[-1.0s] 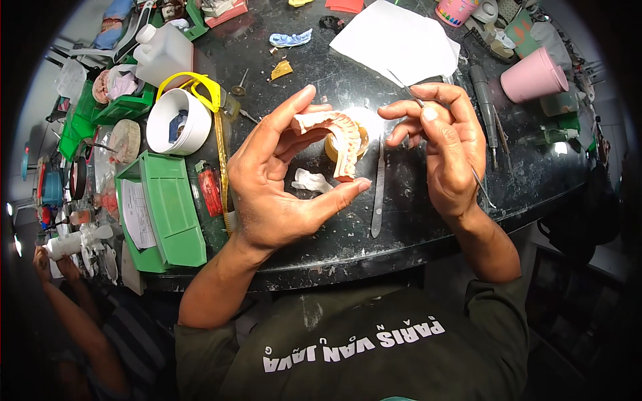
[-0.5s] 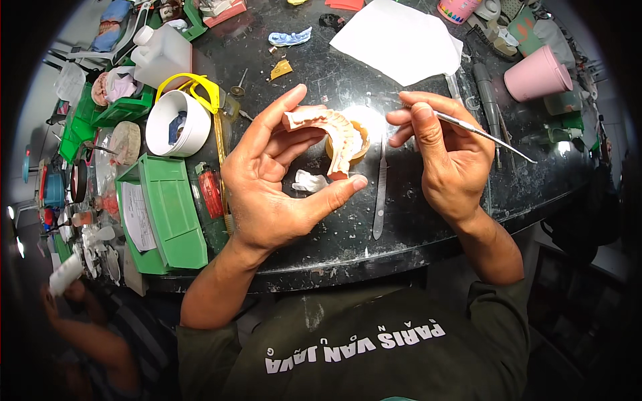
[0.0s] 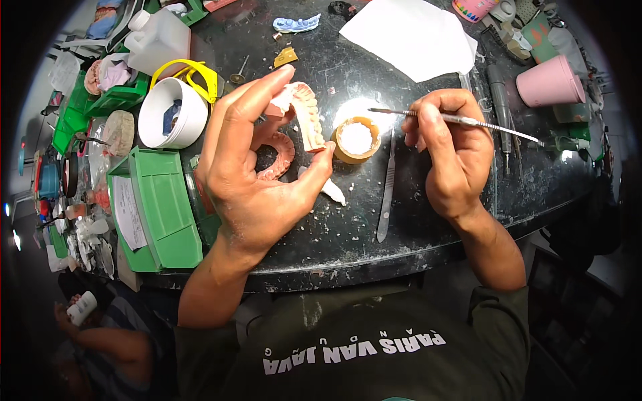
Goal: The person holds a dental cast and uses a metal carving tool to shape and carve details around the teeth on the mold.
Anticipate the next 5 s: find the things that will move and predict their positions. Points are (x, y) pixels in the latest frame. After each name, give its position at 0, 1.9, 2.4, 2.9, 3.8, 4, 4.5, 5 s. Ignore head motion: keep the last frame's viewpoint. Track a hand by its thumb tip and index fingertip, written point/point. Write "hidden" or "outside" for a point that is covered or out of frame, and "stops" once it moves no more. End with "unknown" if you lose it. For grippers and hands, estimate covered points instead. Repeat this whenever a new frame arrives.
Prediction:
beige horseshoe-shaped dental cast: (304, 108) (335, 134) (336, 134) (334, 136) (335, 135) (335, 135) (336, 134) (333, 120)
metal dental carving tool: (459, 120) (443, 145) (441, 148) (441, 152) (445, 149) stops
left hand: (320, 142)/(285, 65) (339, 160)/(327, 92) (339, 160)/(323, 90) (340, 163)/(328, 92) unknown
right hand: (426, 105)/(421, 108) (421, 135)/(416, 127) (413, 138)/(409, 129) (411, 141)/(407, 134) (418, 137)/(412, 131) (417, 138)/(413, 134) (420, 137)/(414, 131) (430, 107)/(425, 101)

